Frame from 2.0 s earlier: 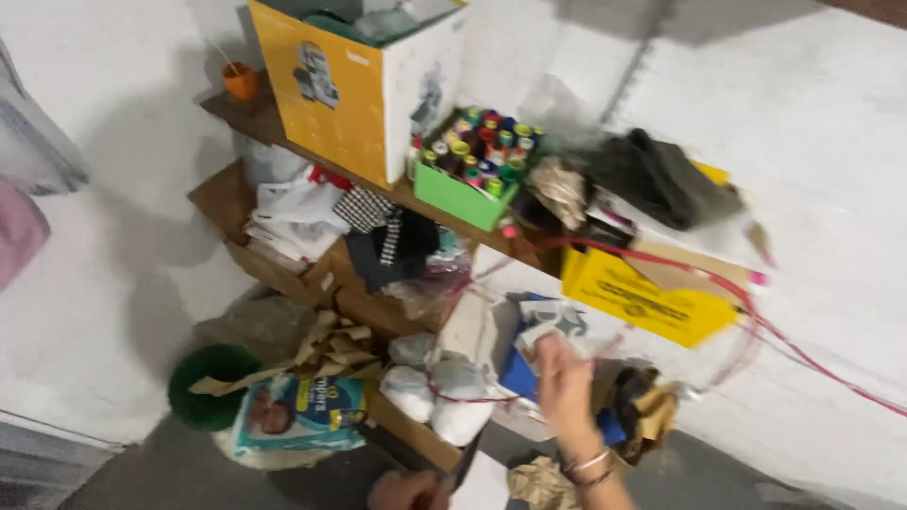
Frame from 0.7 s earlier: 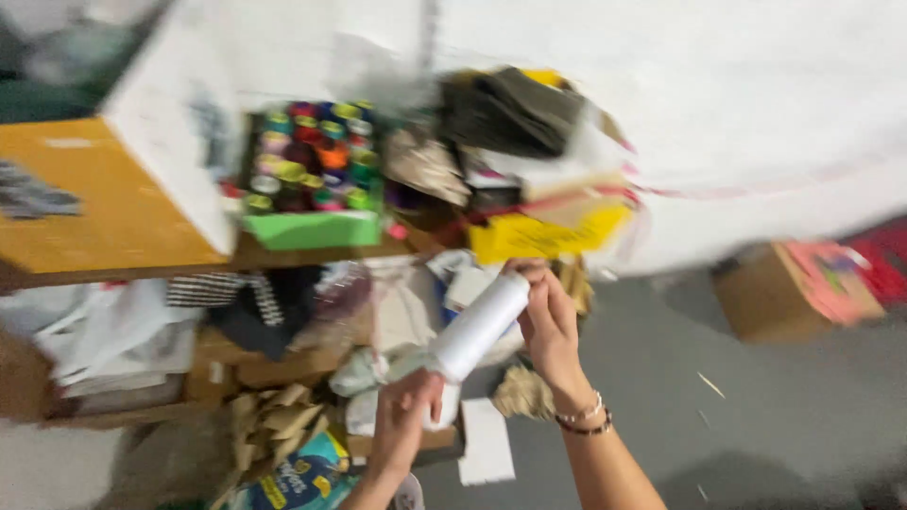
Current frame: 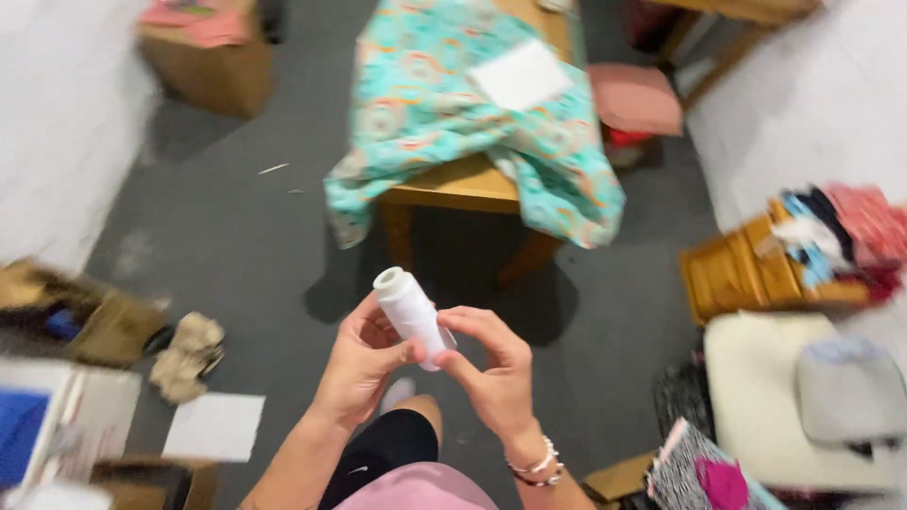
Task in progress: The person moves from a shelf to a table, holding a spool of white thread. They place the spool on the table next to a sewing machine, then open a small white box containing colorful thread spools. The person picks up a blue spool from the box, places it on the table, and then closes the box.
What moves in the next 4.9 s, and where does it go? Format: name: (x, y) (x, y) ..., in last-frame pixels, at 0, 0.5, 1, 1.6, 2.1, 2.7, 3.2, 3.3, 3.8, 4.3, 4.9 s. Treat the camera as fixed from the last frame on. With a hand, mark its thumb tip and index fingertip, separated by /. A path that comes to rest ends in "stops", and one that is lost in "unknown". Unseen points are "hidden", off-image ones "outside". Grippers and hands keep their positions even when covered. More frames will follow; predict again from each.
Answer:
large white thread spool: (412, 317) (727, 176) (835, 72) outside outside outside outside outside outside stops
left hand: (422, 350)/(417, 294) (713, 207)/(696, 195) (815, 105)/(795, 100) (728, 4)/(728, 10) outside outside outside outside outside outside outside
right hand: (433, 351)/(440, 322) (757, 159)/(744, 172) (859, 63)/(841, 73) outside outside outside outside outside outside outside outside

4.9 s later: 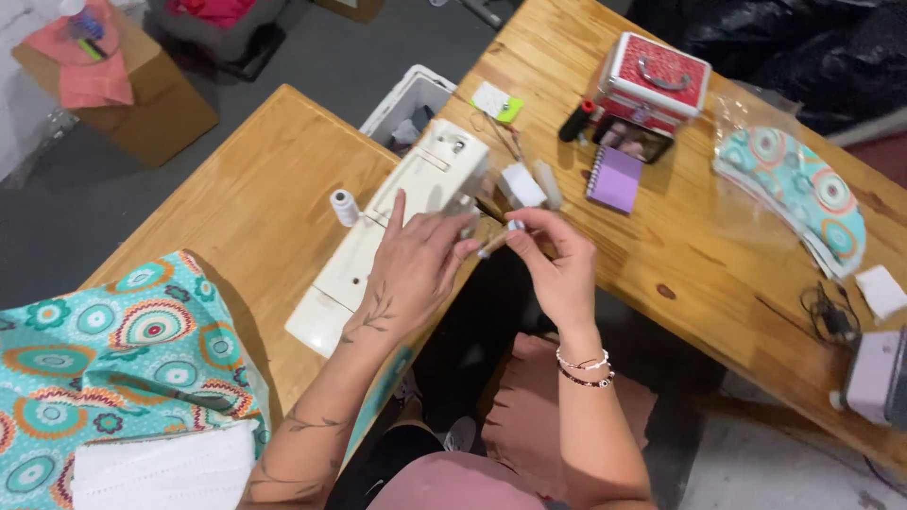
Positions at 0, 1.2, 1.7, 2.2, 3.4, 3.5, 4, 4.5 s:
small tan thread spool: (500, 238) (546, 423) (545, 427) (548, 411) (559, 411) (561, 393) (567, 424) (574, 453)
left hand: (480, 240)/(473, 219) (572, 410)/(564, 426) (570, 438)/(565, 445) (578, 448)/(568, 459) (571, 438)/(567, 449) (583, 457)/(574, 469) stops
right hand: (503, 233)/(506, 216) (580, 424)/(571, 430) (578, 432)/(580, 447) (584, 417)/(580, 431) (596, 413)/(582, 413) (595, 406)/(583, 399) (604, 422)/(585, 428) (604, 441)/(584, 450)

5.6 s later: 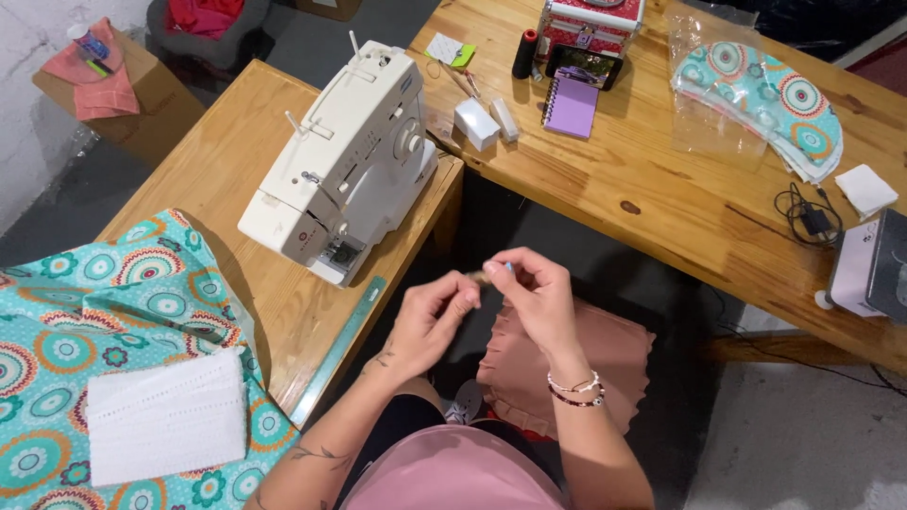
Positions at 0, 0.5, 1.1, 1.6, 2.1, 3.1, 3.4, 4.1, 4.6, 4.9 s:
small tan thread spool: (489, 273) (485, 306) (492, 252) (490, 249) (427, 183) (548, 118) (541, 94) (524, 97) stops
left hand: (476, 289)/(481, 304) (471, 269)/(471, 282) (480, 259)/(480, 272) (460, 242)/(473, 257) (424, 196)/(422, 191) (504, 138)/(512, 149) (505, 124)/(513, 132) (502, 103)/(511, 109) (398, 121)/(399, 117) (207, 240)/(201, 239)
right hand: (487, 268)/(485, 265) (483, 274)/(480, 287) (487, 248)/(487, 245) (509, 228)/(492, 236) (427, 181)/(425, 165) (548, 117)/(555, 109) (533, 92)/(538, 83) (530, 76)/(536, 67) (428, 95)/(432, 110) (391, 111)/(399, 135)

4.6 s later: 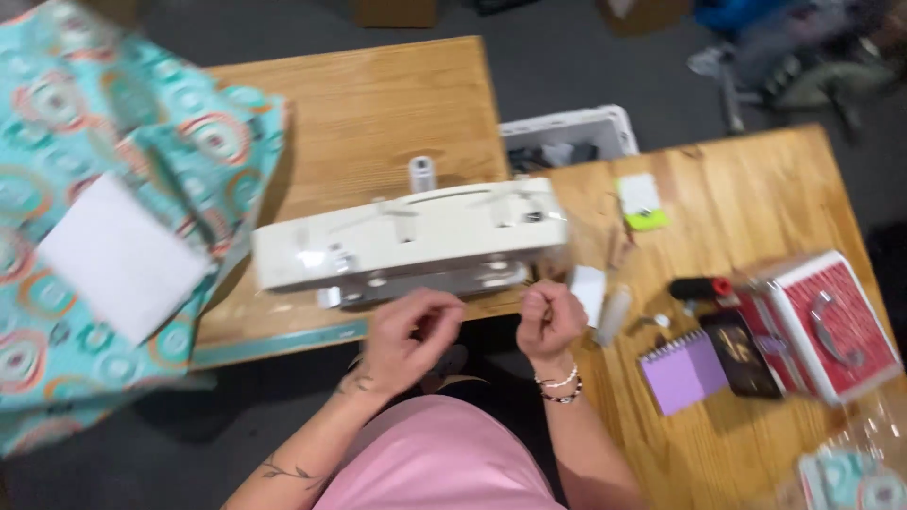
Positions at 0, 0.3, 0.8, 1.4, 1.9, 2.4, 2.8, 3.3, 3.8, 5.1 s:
small white hinged box: (587, 293) (587, 293) (587, 293) (587, 293) (582, 287) (615, 334) (492, 236) (462, 214) (463, 202) (433, 213)
left hand: (461, 309)/(465, 307) (196, 233)/(194, 226) (375, 195)/(377, 166) (404, 173)/(417, 139) (532, 365)/(561, 319) (594, 367)/(648, 287) (471, 272)/(505, 161) (438, 249)/(464, 148) (433, 223)/(453, 134) (407, 249)/(400, 150)
right hand: (533, 289)/(525, 297) (469, 290)/(460, 303) (465, 285)/(456, 296) (569, 308)/(594, 308) (571, 292)/(594, 297) (597, 351)/(637, 335) (465, 264)/(518, 228) (437, 239)/(479, 210) (438, 216)/(479, 192) (466, 247)/(449, 231)

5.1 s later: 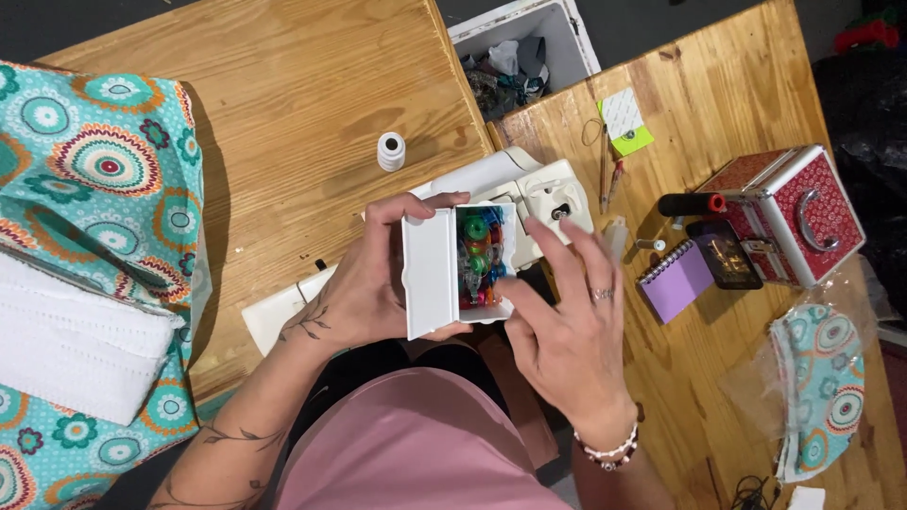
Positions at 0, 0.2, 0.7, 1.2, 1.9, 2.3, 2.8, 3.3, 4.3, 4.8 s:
blue plastic bobbin: hidden hidden hidden hidden hidden (487, 300) (475, 306) (526, 302) hidden hidden
left hand: (465, 330)/(428, 218) (467, 332)/(428, 217) (468, 334)/(431, 215) (468, 334)/(430, 213) (466, 334)/(432, 211) (467, 333)/(431, 213) (468, 334)/(435, 213) (470, 334)/(433, 212) (468, 341)/(439, 247) (467, 335)/(434, 234)
right hand: (525, 304)/(503, 291) (518, 287)/(495, 267) (492, 302)/(493, 272) (509, 332)/(507, 295) (476, 321)/(506, 292) (473, 329)/(503, 294) (482, 309)/(497, 300) (551, 301)/(537, 277) (529, 312)/(521, 250) (531, 320)/(500, 277)

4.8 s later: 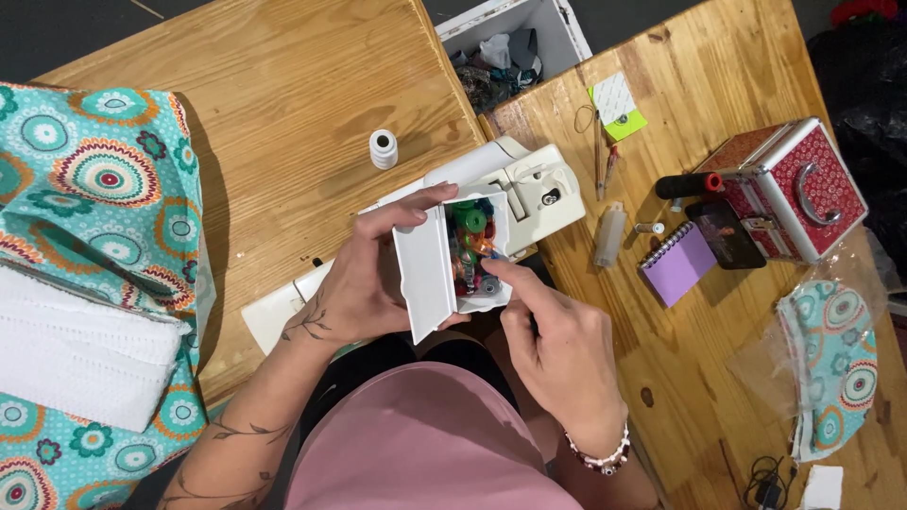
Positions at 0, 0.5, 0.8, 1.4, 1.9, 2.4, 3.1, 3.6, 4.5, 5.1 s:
blue plastic bobbin: hidden hidden hidden hidden (544, 304) (553, 286) (565, 261) (588, 246) (585, 244) (572, 235)
orange plastic bobbin: (480, 242) (480, 242) (480, 242) (480, 242) (480, 242) (487, 242) (496, 243) (549, 230) (554, 198) (552, 198)
left hand: (460, 322)/(419, 222) (461, 320)/(420, 212) (460, 317)/(417, 209) (455, 318)/(410, 215) (457, 318)/(414, 207) (463, 318)/(418, 198) (462, 313)/(414, 173) (459, 322)/(423, 179) (460, 315)/(430, 189) (462, 320)/(431, 195)
right hand: (524, 305)/(491, 264) (536, 275)/(496, 231) (541, 288)/(505, 268) (541, 300)/(514, 298) (510, 276)/(508, 262) (512, 257)/(507, 265) (497, 253)/(497, 231) (559, 237)/(550, 224) (545, 209)/(560, 208) (545, 199)/(556, 222)

